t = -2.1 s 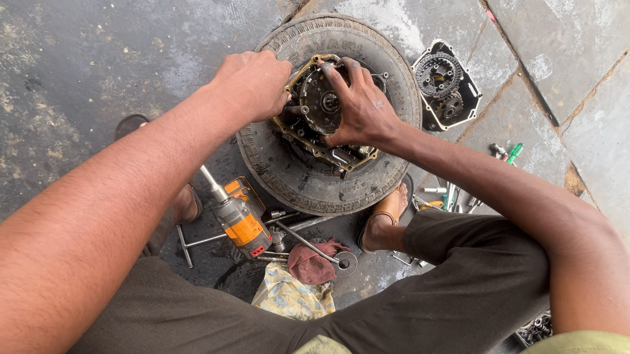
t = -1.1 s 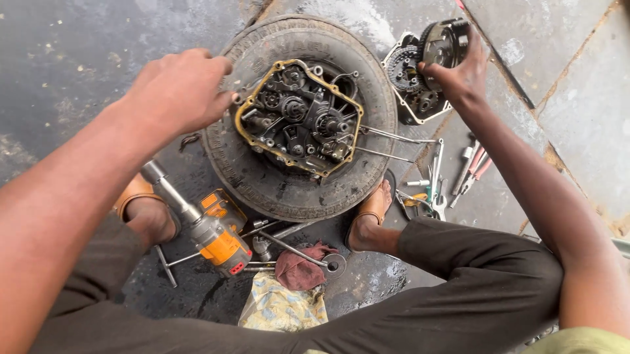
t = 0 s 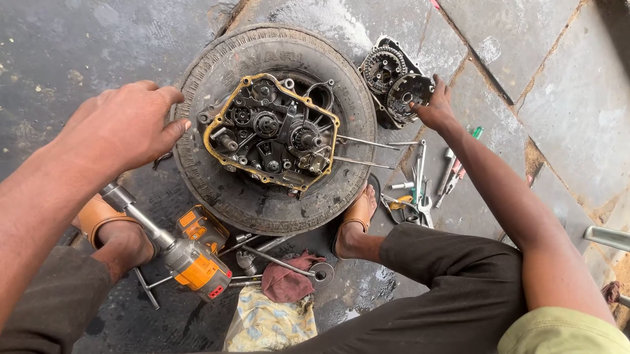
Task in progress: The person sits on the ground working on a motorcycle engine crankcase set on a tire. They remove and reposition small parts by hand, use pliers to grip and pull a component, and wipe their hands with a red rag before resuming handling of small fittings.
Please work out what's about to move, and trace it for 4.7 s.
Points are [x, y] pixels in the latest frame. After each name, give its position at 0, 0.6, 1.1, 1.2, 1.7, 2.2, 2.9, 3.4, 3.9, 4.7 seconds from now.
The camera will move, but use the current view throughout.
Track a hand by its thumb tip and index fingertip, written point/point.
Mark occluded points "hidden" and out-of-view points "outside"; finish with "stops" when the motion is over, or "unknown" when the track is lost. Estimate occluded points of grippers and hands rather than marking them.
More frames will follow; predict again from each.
toothed clutch plate assembly: [382, 69] [382, 69] [374, 70] [375, 70] [385, 46] [415, 98] [406, 92] stops
small metal sleeve bushing: hidden hidden hidden hidden hidden hidden hidden hidden [270, 116] [329, 99]
left hand: [184, 124]/[175, 100] [181, 126]/[175, 96] [171, 122]/[158, 93] [176, 126]/[165, 99] [177, 130]/[168, 103] [172, 128]/[160, 99] [182, 123]/[178, 93] [174, 126]/[168, 105] [177, 128]/[162, 112] [183, 131]/[172, 114]
right hand: [409, 106]/[437, 75] [401, 30]/[388, 33] [393, 68]/[397, 60] [389, 66]/[392, 59] [400, 40]/[394, 29] [426, 92]/[424, 87] [387, 66]/[380, 52] [287, 137]/[273, 106] [272, 126]/[268, 113] [327, 113]/[319, 98]

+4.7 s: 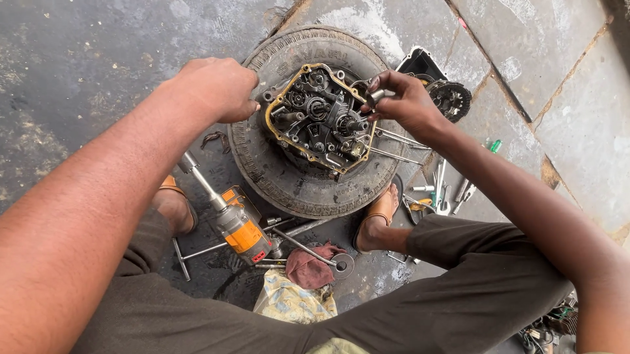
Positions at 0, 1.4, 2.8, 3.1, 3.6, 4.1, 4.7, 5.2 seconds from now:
small metal sleeve bushing: [378, 95] hidden hidden hidden hidden [362, 98] [346, 108] [358, 105]
left hand: [251, 111]/[241, 95] [319, 71]/[284, 72] [311, 109]/[300, 86] [308, 111]/[302, 87] [312, 106]/[305, 86] [317, 96]/[316, 92] [324, 112]/[318, 111] [339, 107]/[334, 108]
right hand: [375, 108]/[369, 94] [332, 102]/[328, 107] [327, 109]/[324, 103] [327, 108]/[322, 101] [334, 102]/[328, 95] [347, 94]/[340, 84] [335, 125]/[326, 102] [351, 121]/[339, 92]

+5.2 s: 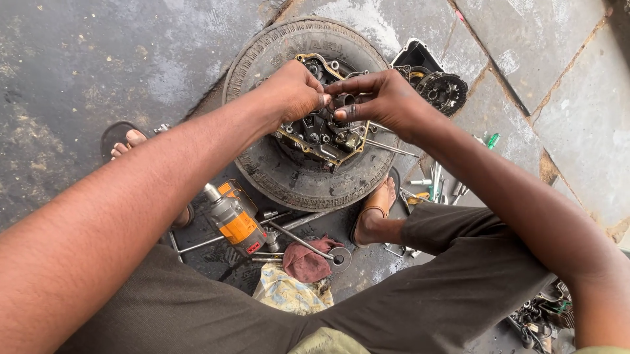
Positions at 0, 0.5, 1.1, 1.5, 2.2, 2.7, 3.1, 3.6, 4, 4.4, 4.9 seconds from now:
small metal sleeve bushing: [346, 100] [430, 50] [414, 70] hidden hidden hidden hidden hidden hidden hidden hidden
small dark drive gear: [339, 112] [339, 112] [339, 112] [339, 112] [339, 112] [345, 117] [339, 116] [353, 113] [366, 107] [397, 93] [404, 55]
left hand: [329, 103]/[325, 105] [287, 60]/[283, 64] [250, 72]/[245, 68] [251, 72]/[245, 68] [235, 98]/[231, 86] [236, 105]/[228, 92] [236, 108]/[229, 94] [236, 109]/[228, 97] [233, 109]/[228, 92] stops
right hand: [340, 115]/[328, 88] [424, 58]/[419, 42] [406, 79]/[404, 70] [419, 72]/[413, 64] [360, 118]/[351, 102] [349, 133]/[346, 109] [339, 130]/[336, 111] [351, 130]/[344, 108] [362, 123]/[356, 100] [392, 103]/[391, 83] [448, 68]/[448, 53]

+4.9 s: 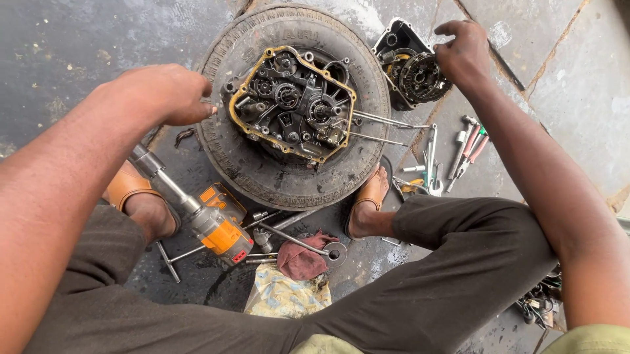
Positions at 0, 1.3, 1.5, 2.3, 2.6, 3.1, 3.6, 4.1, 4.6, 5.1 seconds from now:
left hand: [209, 112]/[205, 93] [118, 89]/[101, 71] unknown
right hand: [438, 49]/[437, 33] [372, 205]/[360, 196] [373, 199]/[362, 191] [362, 200]/[349, 186] [360, 201]/[345, 188] [359, 194]/[348, 183] [350, 190]/[340, 170] [350, 192]/[339, 172] [345, 187]/[335, 175] [372, 157]/[360, 148]

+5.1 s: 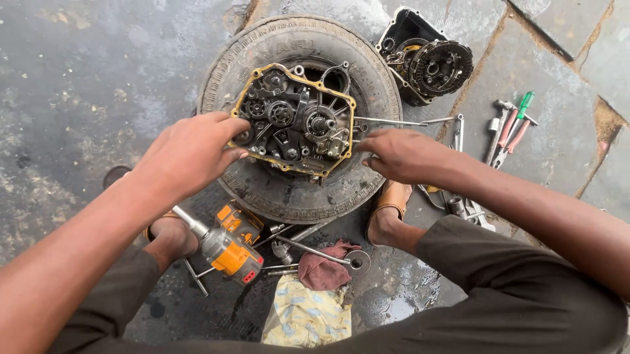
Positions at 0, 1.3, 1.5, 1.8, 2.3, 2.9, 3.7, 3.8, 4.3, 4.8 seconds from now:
thin metal pin: hidden hidden hidden hidden [316, 91] [393, 70] [397, 76] [393, 75] hidden hidden
red rag: [325, 267] [325, 267] [325, 267] [325, 267] [325, 267] [325, 267] [325, 267] [325, 267] [332, 257] [344, 266]
left hand: [243, 155]/[244, 125] [231, 119]/[257, 111] [251, 124]/[259, 120] [248, 117]/[250, 118] [298, 89]/[295, 82] [320, 56]/[319, 51] [195, 68]/[190, 50] [190, 68]/[185, 50] [156, 83]/[144, 70] [179, 92]/[172, 73]
right hand: [369, 163]/[359, 152] [326, 161]/[309, 147] [312, 169]/[296, 154] [310, 179]/[298, 167] [324, 111]/[318, 67] [399, 81]/[398, 70] [412, 69]/[404, 64] [402, 86]/[401, 83] [322, 273]/[309, 263] [333, 251]/[335, 259]

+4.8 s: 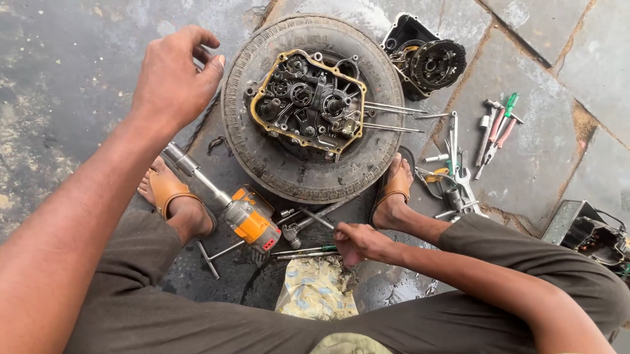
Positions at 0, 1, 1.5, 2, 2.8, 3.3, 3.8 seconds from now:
red rag: [350, 250] [179, 56] [128, 70] [147, 58] outside [232, 71] [250, 19]
left hand: [218, 60]/[213, 43] [60, 120]/[100, 31] [171, 62]/[164, 7] [189, 39]/[225, 62] outside outside [240, 43]/[281, 9]
right hand: [341, 235]/[342, 243] [251, 65]/[239, 34] [133, 62]/outside [140, 94]/[149, 52] outside [294, 10]/[274, 14] [263, 25]/[254, 27]

